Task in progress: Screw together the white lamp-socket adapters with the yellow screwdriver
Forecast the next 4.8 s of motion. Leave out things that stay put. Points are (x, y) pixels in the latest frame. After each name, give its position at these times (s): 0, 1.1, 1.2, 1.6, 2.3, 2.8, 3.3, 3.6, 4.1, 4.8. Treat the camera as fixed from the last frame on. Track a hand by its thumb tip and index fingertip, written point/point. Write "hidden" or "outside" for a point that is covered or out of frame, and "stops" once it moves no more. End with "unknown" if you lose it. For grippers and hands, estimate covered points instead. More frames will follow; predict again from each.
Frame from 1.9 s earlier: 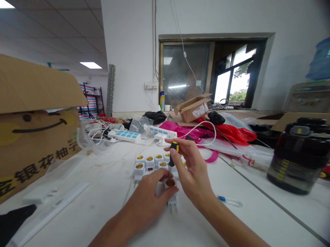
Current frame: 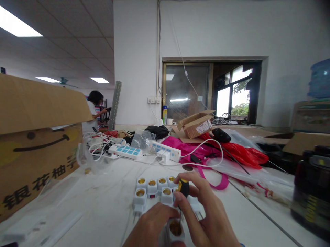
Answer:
yellow and black screwdriver: (182, 195) (186, 197) (186, 198) (186, 199) (186, 200) (186, 198) (188, 207) (185, 201) (185, 199) (186, 198)
left hand: outside/(180, 220) (177, 246)/(180, 226) (176, 246)/(180, 225) (177, 245)/(179, 225) stops
right hand: (181, 192)/(179, 179) (178, 183)/(178, 174) (177, 181)/(179, 176) (188, 178)/(181, 175) (188, 179)/(178, 176) (188, 177)/(176, 173) (182, 187)/(182, 197) (181, 180)/(179, 168) (178, 181)/(182, 176) (185, 178)/(180, 172)

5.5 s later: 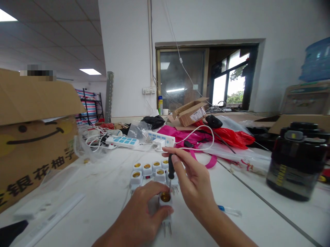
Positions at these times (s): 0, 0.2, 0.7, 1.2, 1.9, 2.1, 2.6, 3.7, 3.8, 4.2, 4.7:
yellow and black screwdriver: (171, 172) (173, 173) (174, 171) (173, 174) (168, 172) (170, 172) (172, 171) (173, 170) (174, 170) (175, 170) (191, 162)
left hand: (168, 208)/(169, 194) (168, 208)/(170, 195) (169, 209)/(170, 195) (169, 209)/(170, 198) (168, 208)/(169, 195) (168, 208)/(169, 197) (168, 208)/(170, 195) (166, 212)/(169, 196) (165, 212)/(168, 195) (165, 213)/(167, 204) (168, 206)/(170, 207)
right hand: (173, 157)/(165, 150) (167, 160)/(169, 156) (178, 157)/(173, 153) (173, 162)/(171, 156) (167, 162)/(164, 154) (165, 162)/(167, 155) (164, 163)/(172, 156) (173, 159)/(167, 152) (175, 159)/(167, 154) (177, 160)/(172, 148) (194, 144)/(193, 146)

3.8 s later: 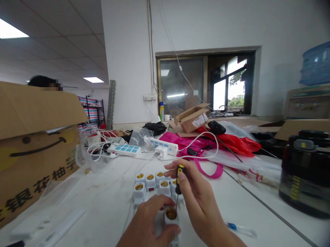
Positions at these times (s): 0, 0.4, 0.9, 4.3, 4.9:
yellow and black screwdriver: (179, 185) (180, 184) (196, 174) hidden hidden
left hand: (171, 232)/(174, 211) (170, 232)/(173, 222) (174, 225)/(176, 226) unknown
right hand: (180, 172)/(171, 166) (182, 173)/(176, 160) (199, 156)/(198, 156) unknown

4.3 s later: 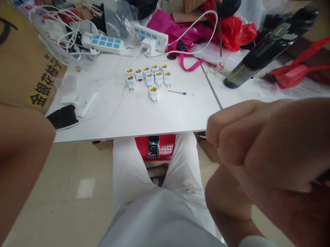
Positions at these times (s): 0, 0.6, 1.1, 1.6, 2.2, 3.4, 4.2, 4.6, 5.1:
yellow and black screwdriver: hidden hidden (181, 51) (173, 67) (175, 67) (150, 71) (158, 72) (167, 63) (176, 63)
white lamp-socket adapter: (153, 93) (153, 93) (153, 93) (155, 93) (154, 93) (150, 85) (150, 87) (156, 98) (156, 100)

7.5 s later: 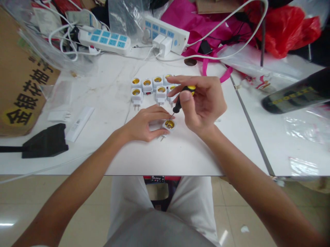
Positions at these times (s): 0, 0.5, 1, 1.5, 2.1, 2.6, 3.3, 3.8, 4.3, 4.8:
left hand: (168, 132)/(175, 121) (169, 132)/(175, 122) (169, 132)/(175, 122) (169, 133)/(174, 122) (169, 133)/(175, 121) (169, 133)/(174, 121) (168, 130)/(169, 119) stops
right hand: (181, 98)/(182, 84) (177, 101)/(180, 84) (173, 102)/(176, 82) (181, 101)/(180, 76) (187, 99)/(182, 86) (188, 94)/(181, 78) (189, 96)/(187, 78) (188, 96)/(184, 80) (179, 96)/(181, 85) (169, 105)/(176, 86)

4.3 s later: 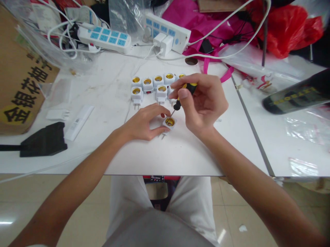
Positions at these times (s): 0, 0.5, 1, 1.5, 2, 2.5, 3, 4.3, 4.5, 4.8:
yellow and black screwdriver: (181, 99) (180, 101) (180, 99) (178, 97) (193, 90) (203, 82) (204, 82) (219, 75) (234, 71) (226, 73)
white lamp-socket adapter: (168, 123) (167, 123) (168, 123) (168, 123) (167, 120) (166, 114) (168, 117) (126, 76) (124, 76) (146, 96)
left hand: (168, 130)/(169, 119) (167, 129)/(169, 119) (168, 130)/(169, 118) (168, 130)/(169, 119) (169, 126)/(171, 119) (166, 119)/(166, 118) (170, 122)/(168, 120) (123, 75)/(123, 84) (119, 73)/(120, 85) (151, 100)/(141, 101)
right hand: (180, 95)/(182, 83) (170, 104)/(177, 85) (178, 99)/(180, 80) (175, 102)/(178, 78) (205, 83)/(207, 63) (219, 68)/(219, 56) (222, 63)/(220, 55) (236, 50)/(228, 64) (259, 44)/(245, 61) (246, 44)/(239, 58)

